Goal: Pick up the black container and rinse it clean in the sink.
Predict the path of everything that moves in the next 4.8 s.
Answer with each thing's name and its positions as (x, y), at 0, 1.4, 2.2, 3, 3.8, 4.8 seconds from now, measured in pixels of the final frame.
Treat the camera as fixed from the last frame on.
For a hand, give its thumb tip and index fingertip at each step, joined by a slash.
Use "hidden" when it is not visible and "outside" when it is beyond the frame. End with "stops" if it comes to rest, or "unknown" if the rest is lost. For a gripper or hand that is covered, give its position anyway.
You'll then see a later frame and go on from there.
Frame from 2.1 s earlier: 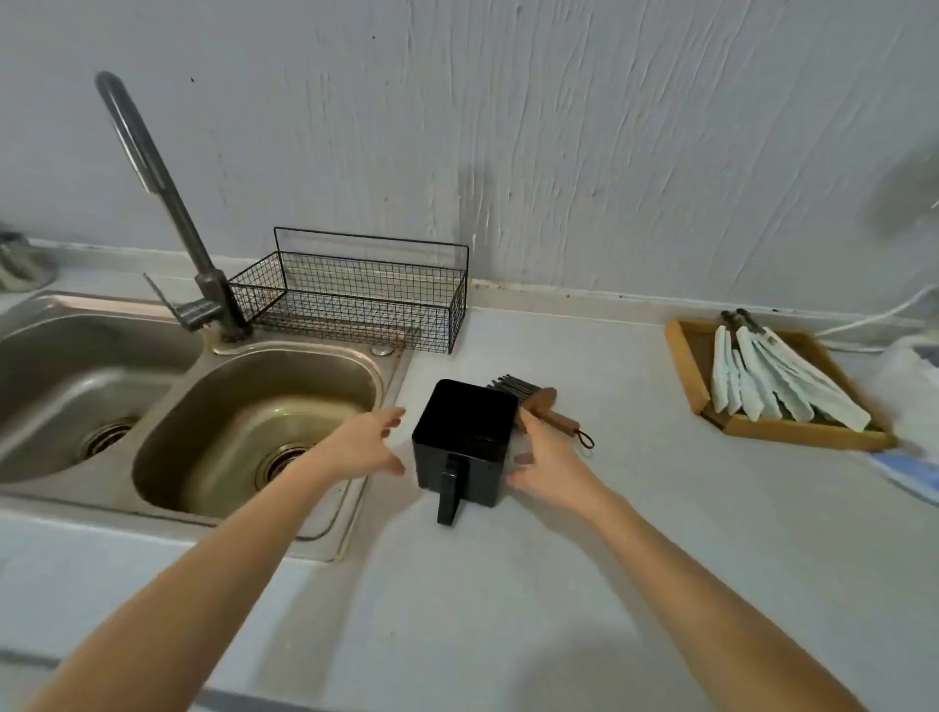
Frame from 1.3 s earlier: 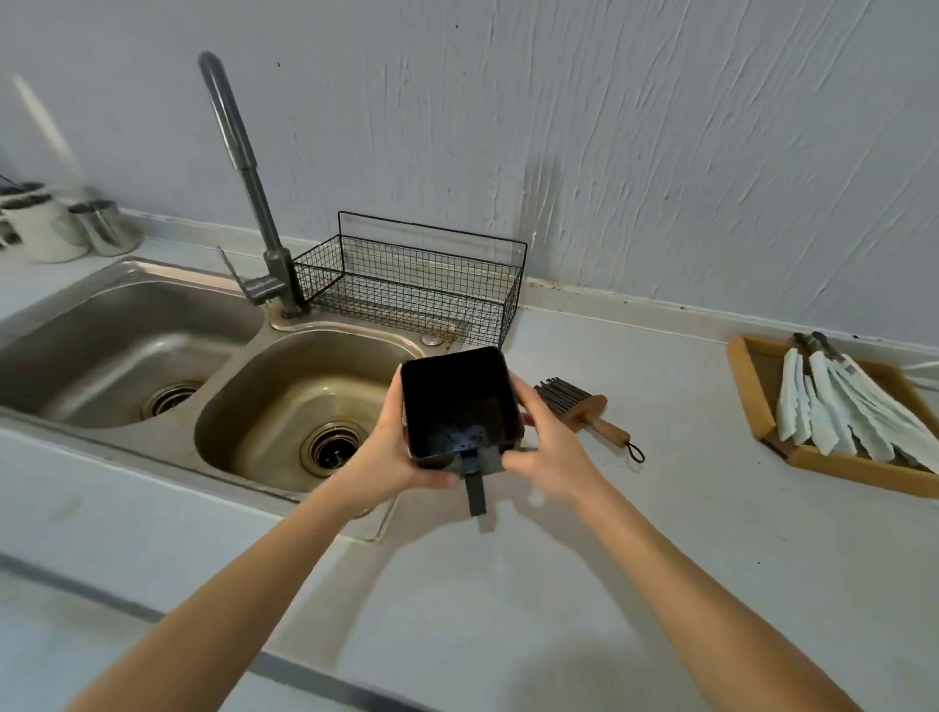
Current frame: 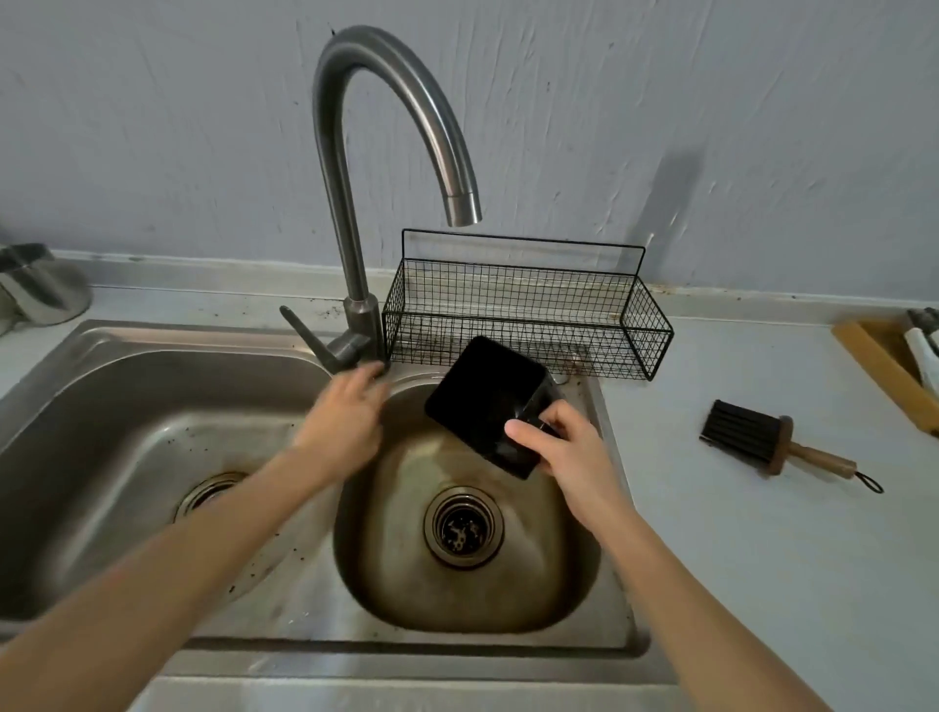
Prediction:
black square container with handle: (493, 405) (487, 408) (498, 423) (490, 427) (471, 418) (472, 429)
left hand: (380, 420)/(390, 366) (413, 433)/(420, 400) (483, 467)/(481, 462) (455, 474)/(482, 455) (443, 450)/(465, 447) (438, 453)/(449, 443)
right hand: (504, 421)/(530, 437) (494, 425)/(525, 432) (516, 439)/(546, 441) (508, 432)/(534, 435) (494, 448)/(505, 424) (508, 442)/(500, 432)

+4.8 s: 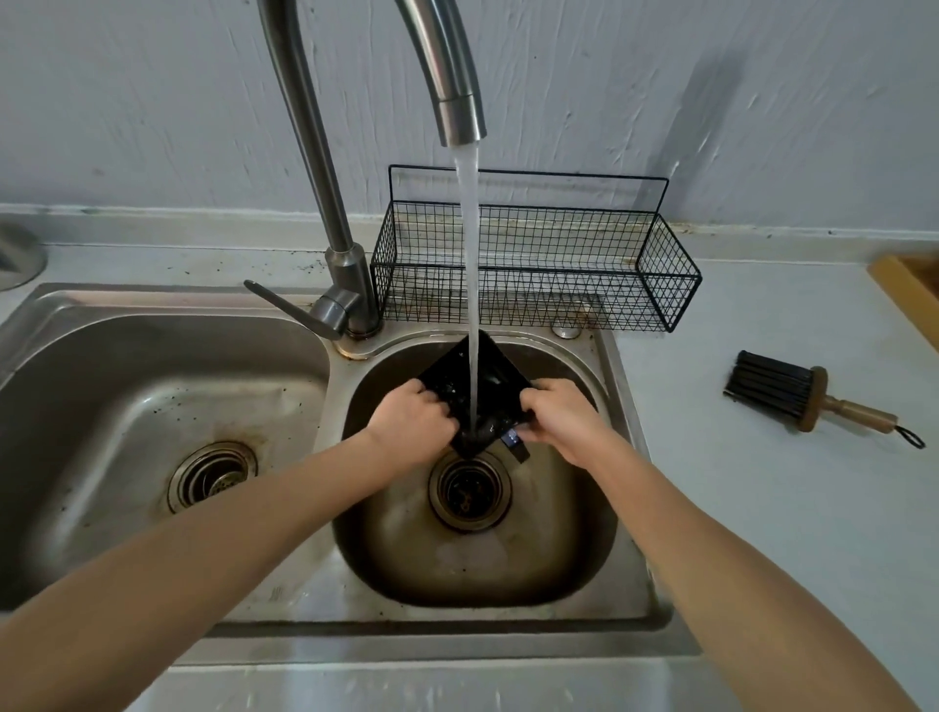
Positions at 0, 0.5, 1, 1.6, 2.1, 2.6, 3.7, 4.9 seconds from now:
black square container with handle: (477, 392) (477, 405) (503, 395) (510, 359) (504, 383) (487, 408) (461, 421) (506, 415)
left hand: (441, 419)/(452, 407) (470, 450)/(472, 426) (456, 454)/(473, 418) (456, 428)/(479, 401) (472, 426)/(479, 403) (461, 413)/(451, 391) (414, 373)/(426, 378) (460, 365)/(485, 390)
right hand: (517, 405)/(508, 394) (487, 408)/(522, 424) (504, 410)/(539, 398) (511, 403)/(546, 377) (503, 426)/(534, 402) (489, 461)/(509, 437) (470, 456)/(470, 371) (565, 405)/(566, 415)

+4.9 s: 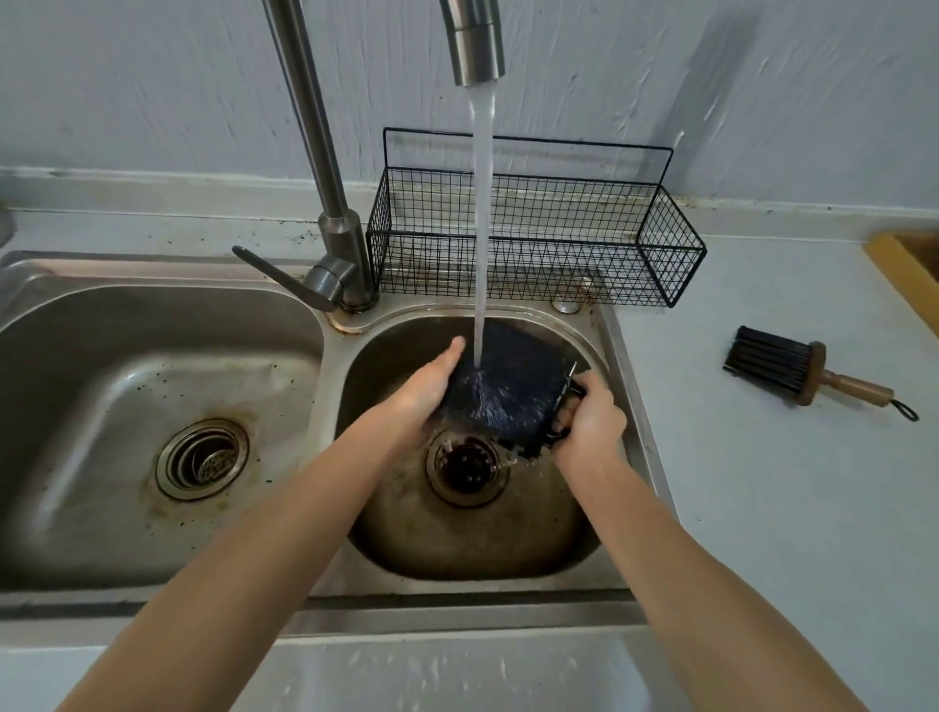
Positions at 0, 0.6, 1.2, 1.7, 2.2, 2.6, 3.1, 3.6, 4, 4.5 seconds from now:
black square container with handle: (508, 389) (469, 399) (469, 410) (464, 413) (476, 410) (463, 419) (478, 404) (489, 392) stops
left hand: (461, 338)/(485, 364) (465, 360)/(466, 326) (490, 334)/(478, 316) (497, 369)/(466, 355) (484, 385)/(453, 363) (455, 318)/(451, 336) (424, 354)/(418, 363) (444, 345)/(460, 362) (423, 393)/(436, 355) (513, 458)/(511, 442)
right hand: (568, 379)/(570, 388) (518, 362)/(520, 376) (491, 366)/(497, 383) (465, 393)/(482, 395) (507, 376)/(500, 369) (497, 387)/(498, 369) (515, 372)/(532, 364) (545, 375)/(545, 375) (501, 398)/(512, 401) (507, 411)/(536, 418)

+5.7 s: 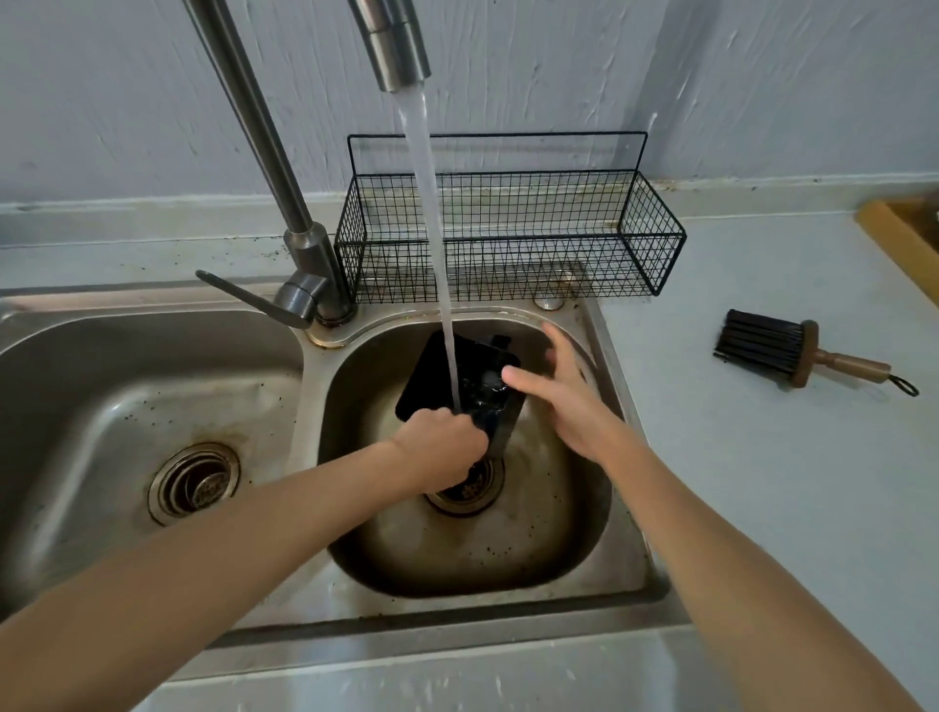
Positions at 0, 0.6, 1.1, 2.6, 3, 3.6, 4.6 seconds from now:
black square container with handle: (462, 393) (444, 404) (459, 397) (457, 416) (472, 408) (470, 417) (456, 408)
left hand: (467, 441)/(463, 438) (477, 489)/(491, 429) (489, 474)/(495, 430) (456, 483)/(460, 444) (407, 469)/(452, 440) (440, 494)/(439, 468) (512, 510)/(518, 439)
right hand: (490, 379)/(528, 322) (472, 409)/(483, 353) (476, 388)/(499, 342) (472, 399)/(488, 358) (485, 392)/(509, 356) (475, 390)/(488, 362) (476, 407)/(494, 365)

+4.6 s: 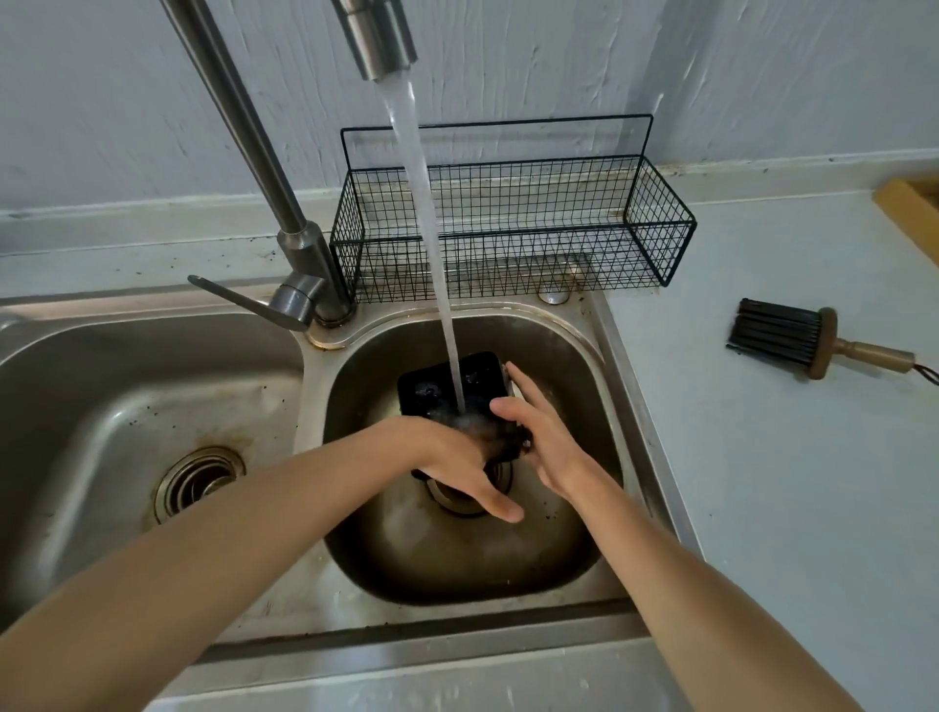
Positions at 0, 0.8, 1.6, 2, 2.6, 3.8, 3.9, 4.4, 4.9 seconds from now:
black square container with handle: (461, 408) (470, 423) (472, 416) (468, 422) (431, 426) (426, 397) (425, 403) (436, 425) (487, 431)
left hand: (520, 513)/(525, 438) (438, 471)/(480, 421) (490, 447)/(493, 442) (424, 383)/(455, 391) (381, 407)/(410, 417) (388, 388)/(403, 383) (391, 400)/(406, 397) (390, 400)/(409, 414) (459, 403)/(468, 388)
right hand: (480, 407)/(498, 362) (476, 403)/(472, 383) (479, 396)/(496, 360) (443, 415)/(496, 348) (438, 390)/(441, 354) (461, 377)/(454, 382) (457, 364)/(449, 387) (471, 429)/(468, 428) (520, 434)/(538, 400)

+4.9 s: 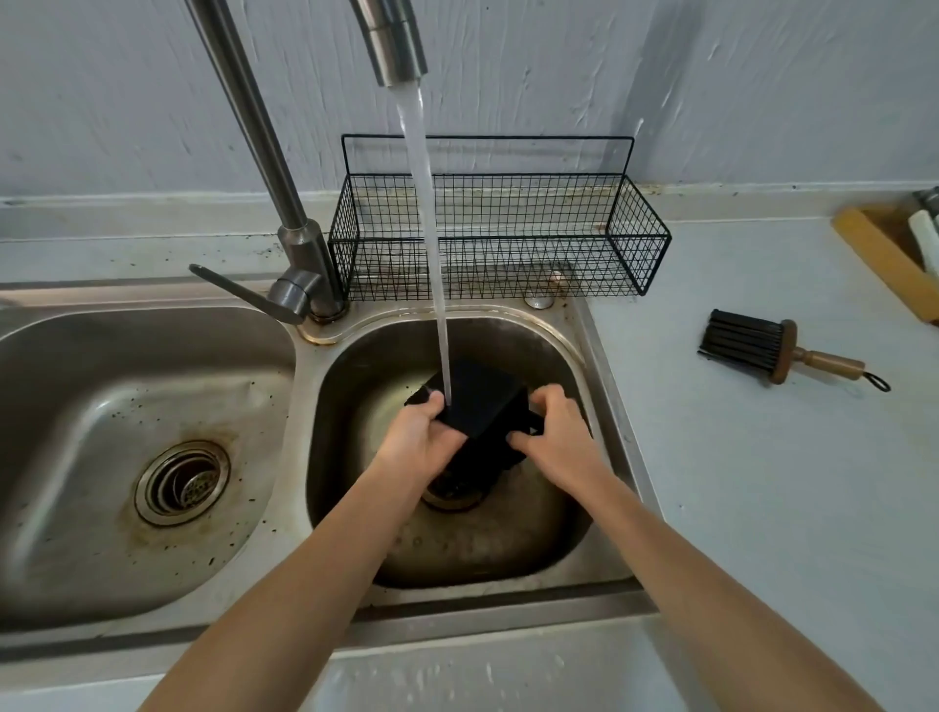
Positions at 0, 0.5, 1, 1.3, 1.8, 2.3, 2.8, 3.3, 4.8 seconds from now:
black square container with handle: (472, 426) (477, 426) (476, 422) (469, 411) (464, 407) (484, 384) (480, 405) (498, 414) (581, 162)
left hand: (447, 398)/(456, 385) (443, 394)/(455, 389) (435, 458)/(465, 432) (433, 449)/(447, 437) (399, 376)/(394, 379) (469, 367)/(441, 375) (479, 430)/(439, 381) (492, 444)/(474, 396) (583, 182)/(538, 155)
right hand: (504, 429)/(522, 398) (488, 408)/(513, 436) (479, 409)/(513, 419) (476, 398)/(508, 411) (467, 393)/(506, 401) (496, 440)/(524, 414) (534, 388)/(530, 366) (562, 388)/(550, 369) (648, 141)/(637, 127)

